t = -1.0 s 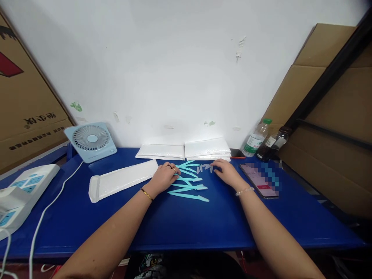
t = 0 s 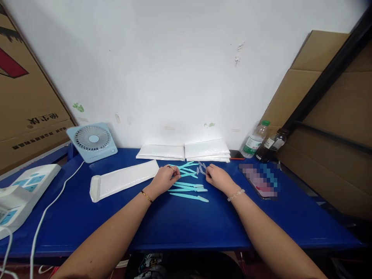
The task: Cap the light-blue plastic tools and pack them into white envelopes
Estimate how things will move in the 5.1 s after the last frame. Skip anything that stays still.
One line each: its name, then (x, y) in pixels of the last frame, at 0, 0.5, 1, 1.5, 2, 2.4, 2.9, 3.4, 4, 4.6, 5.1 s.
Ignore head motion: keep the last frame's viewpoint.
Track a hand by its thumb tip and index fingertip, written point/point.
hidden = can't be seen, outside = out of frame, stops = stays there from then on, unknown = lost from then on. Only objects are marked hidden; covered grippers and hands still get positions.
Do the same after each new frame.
light-blue plastic tool: hidden hidden hidden hidden (183, 168) (186, 169) (188, 170) (192, 176) hidden hidden hidden
left hand: (181, 176)/(179, 178) (180, 176)/(178, 178) (181, 177)/(179, 178) (176, 173)/(175, 169) (172, 169)/(171, 173) (174, 168)/(172, 173) (175, 169)/(173, 173) (180, 176)/(178, 179) (178, 175)/(176, 177) stops
right hand: (208, 174)/(208, 177) (203, 177)/(202, 178) (202, 178)/(201, 179) (203, 174)/(198, 173) (206, 169)/(206, 172) (208, 167)/(205, 166) (204, 169)/(204, 167) (208, 167)/(208, 167) (214, 171)/(211, 172) (208, 166)/(209, 165) (204, 167)/(203, 170)

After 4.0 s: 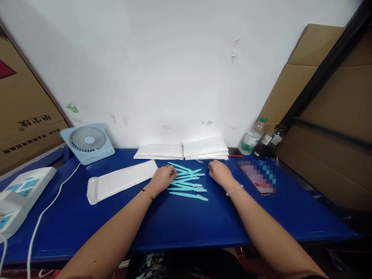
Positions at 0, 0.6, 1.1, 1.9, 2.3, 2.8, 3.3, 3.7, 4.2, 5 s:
right hand: (213, 169)/(210, 170) (207, 164)/(207, 163) (203, 166)/(202, 168) (206, 169)/(200, 167) (209, 169)/(203, 166) (207, 167)/(206, 166) (205, 165)/(205, 163) (206, 160)/(206, 164) (201, 165)/(200, 167) (212, 170)/(213, 171)

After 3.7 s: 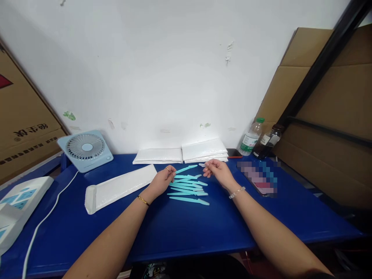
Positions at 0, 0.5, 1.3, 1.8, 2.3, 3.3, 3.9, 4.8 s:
white padded envelope: (121, 188) (121, 188) (121, 188) (121, 188) (121, 188) (121, 191) (174, 213) (158, 185)
bunch of light-blue plastic tools: (188, 188) (188, 188) (188, 188) (188, 188) (188, 188) (190, 187) (208, 183) (197, 177)
left hand: (175, 172)/(175, 175) (178, 175)/(179, 177) (174, 172)/(174, 174) (175, 171)/(174, 173) (181, 178)/(180, 176) (163, 184)/(158, 170) (164, 236)/(171, 187) (176, 190)/(178, 173)
right hand: (206, 163)/(206, 167) (200, 168)/(200, 171) (212, 173)/(213, 174) (202, 173)/(203, 174) (198, 180)/(198, 176) (202, 190)/(200, 189) (213, 190)/(216, 191) (206, 179)/(204, 178)

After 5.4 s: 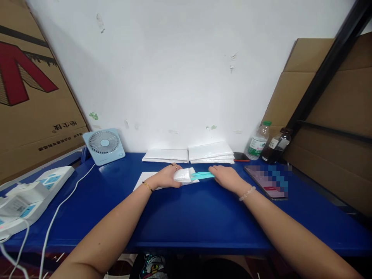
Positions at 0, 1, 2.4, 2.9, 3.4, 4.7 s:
white padded envelope: (165, 179) (168, 184) (166, 188) (171, 184) (172, 182) (183, 169)
bunch of light-blue plastic tools: (203, 175) (202, 183) (198, 182) (202, 181) (202, 182) (207, 143)
left hand: (182, 186)/(184, 174) (189, 195)/(192, 172) (156, 204)/(164, 169) (166, 198)/(171, 171) (188, 192)/(189, 176) (188, 173)/(181, 152)
right hand: (217, 175)/(212, 175) (204, 189)/(196, 175) (208, 188)/(204, 173) (207, 186)/(202, 174) (207, 186)/(204, 180) (207, 144)/(204, 137)

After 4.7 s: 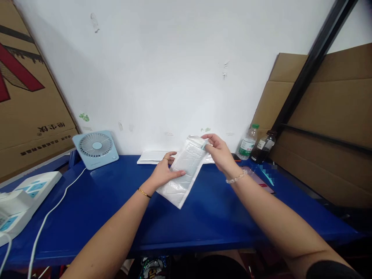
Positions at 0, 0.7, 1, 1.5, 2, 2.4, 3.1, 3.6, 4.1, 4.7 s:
white padded envelope: (184, 170) (189, 175) (182, 187) (202, 144) (205, 149) stops
white padded envelope: (155, 157) (155, 157) (155, 157) (155, 157) (155, 157) (162, 160) (158, 160) (123, 146) (138, 178) (139, 177)
bunch of light-blue plastic tools: hidden hidden hidden hidden hidden hidden (193, 180) (183, 180) (201, 184) (201, 184)
left hand: (186, 174)/(178, 154) (187, 176)/(192, 173) (181, 179)/(192, 184) (169, 159)/(178, 165) (163, 161)/(168, 163) (158, 155)/(162, 156) (153, 148)/(150, 139) (129, 142)/(126, 127) (169, 179)/(170, 166) (182, 178)/(180, 177)
right hand: (204, 146)/(201, 140) (208, 141)/(199, 133) (203, 164)/(198, 147) (218, 139)/(218, 144) (181, 159)/(181, 156) (176, 166)/(176, 166) (193, 194)/(188, 172) (191, 189)/(184, 177) (210, 175)/(209, 174) (196, 179)/(198, 180)

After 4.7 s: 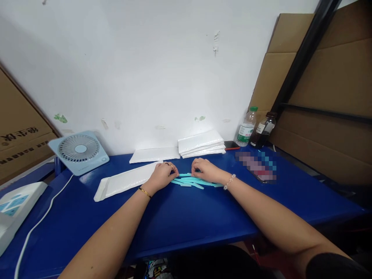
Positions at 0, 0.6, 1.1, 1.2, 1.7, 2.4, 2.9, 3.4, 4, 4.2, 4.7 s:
light-blue plastic tool: (184, 175) (182, 169) (183, 164) stops
light-blue plastic tool: hidden (208, 173) (189, 171) (187, 169) (187, 168) hidden hidden hidden hidden hidden hidden
light-blue plastic tool: hidden hidden hidden hidden (194, 178) (187, 168) (188, 168) hidden hidden hidden hidden
light-blue plastic tool: hidden hidden hidden hidden hidden hidden (192, 180) (183, 168) hidden hidden hidden
light-blue plastic tool: hidden hidden hidden hidden hidden hidden hidden (210, 185) (210, 185) (210, 185) (199, 182)
left hand: (177, 175)/(175, 174) (178, 171)/(177, 169) (182, 172)/(181, 174) (179, 171)/(179, 173) (184, 175)/(183, 173) (176, 170)/(176, 171) (183, 175)/(181, 174) (175, 169)/(174, 171) (185, 173)/(185, 175) (180, 169)/(180, 174) (181, 173)/(183, 170)
right hand: (193, 174)/(195, 175) (225, 176)/(224, 174) (199, 171)/(200, 171) (201, 170)/(202, 170) (206, 177)/(207, 177) (202, 170)/(204, 171) (201, 182)/(204, 180) (203, 172)/(206, 170) (203, 175)/(204, 175) (203, 172)/(204, 172) (220, 188)/(218, 186)

